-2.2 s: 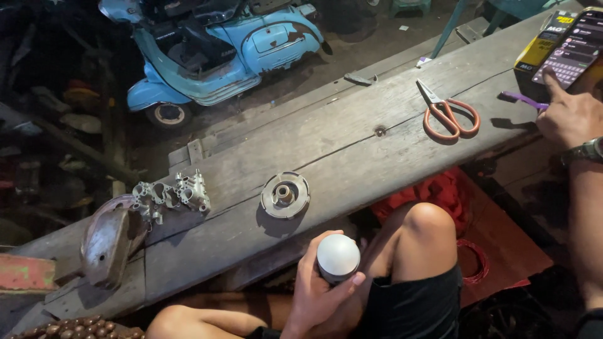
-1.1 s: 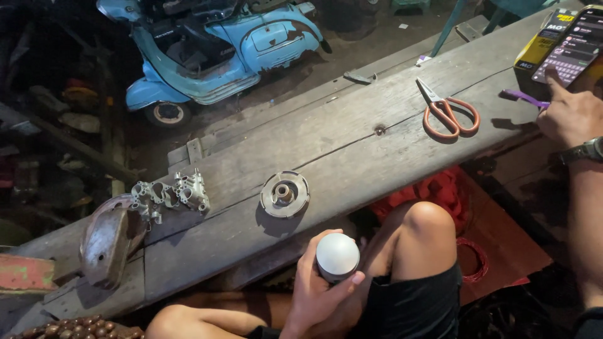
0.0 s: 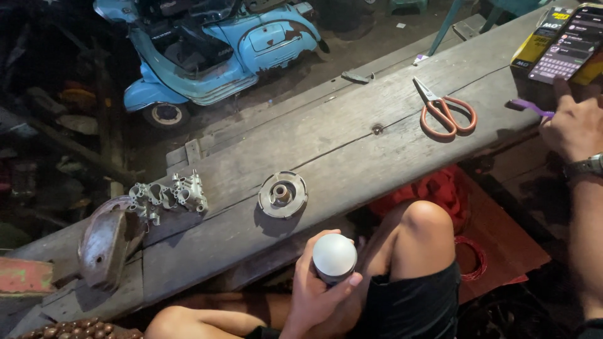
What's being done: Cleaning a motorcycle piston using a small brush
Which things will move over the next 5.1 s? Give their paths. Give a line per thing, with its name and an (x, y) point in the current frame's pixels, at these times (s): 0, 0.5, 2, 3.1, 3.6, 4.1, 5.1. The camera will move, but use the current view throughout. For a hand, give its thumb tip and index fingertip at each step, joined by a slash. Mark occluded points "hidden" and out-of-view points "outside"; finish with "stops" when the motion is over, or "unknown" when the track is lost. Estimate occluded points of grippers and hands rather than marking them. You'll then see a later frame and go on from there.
silver motorcycle piston: (334, 257) (331, 256) (330, 256) (333, 253) (327, 251) (322, 252) (284, 218)
purple toothbrush: (541, 111) (541, 109) (550, 105) (496, 156) (385, 248) (361, 253) (305, 191)
left hand: (358, 280)/(337, 232) (354, 278)/(333, 231) (355, 276)/(333, 231) (355, 274)/(335, 230) (347, 272)/(329, 231) (340, 273)/(323, 231) (303, 236)/(280, 198)
right hand: (554, 114)/(564, 79) (556, 116)/(560, 80) (564, 107)/(575, 103) (482, 162)/(495, 129) (389, 261)/(377, 246) (374, 260)/(362, 245) (326, 196)/(310, 189)

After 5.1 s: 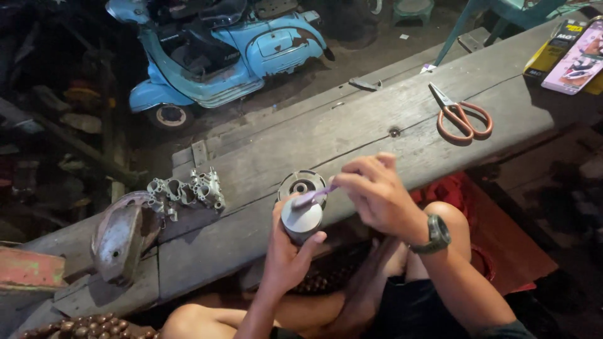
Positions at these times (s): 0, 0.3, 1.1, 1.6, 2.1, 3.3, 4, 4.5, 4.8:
silver motorcycle piston: (302, 218) (298, 221) (308, 222) (316, 229) (323, 232) (326, 238) (323, 238) stops
purple toothbrush: (326, 190) (326, 196) (338, 192) (358, 189) (534, 125) (545, 112) (550, 105) stops
left hand: (321, 236)/(299, 197) (314, 239)/(292, 202) (323, 239)/(302, 202) (332, 248)/(311, 207) (338, 252)/(319, 211) (340, 258)/(322, 216) (337, 257)/(319, 215) stops
right hand: (347, 195)/(332, 189) (343, 199)/(331, 191) (349, 197)/(337, 187) (371, 194)/(361, 184) (527, 130)/(526, 106) (555, 123)/(553, 91) (560, 114)/(558, 77) (562, 109)/(563, 69) (559, 112)/(555, 76)

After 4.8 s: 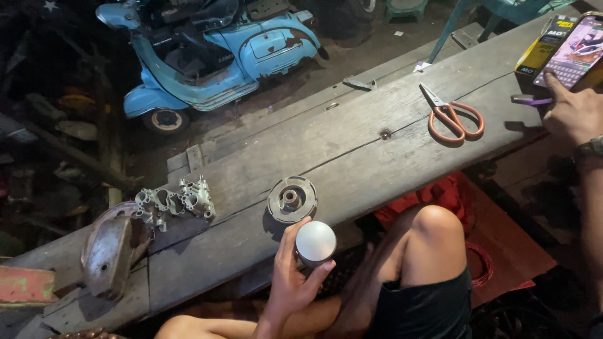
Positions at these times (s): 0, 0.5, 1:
purple toothbrush: (545, 102) (557, 111) (568, 103)
right hand: (556, 108)/(552, 72) (567, 110)/(571, 76) (574, 111)/(582, 103)

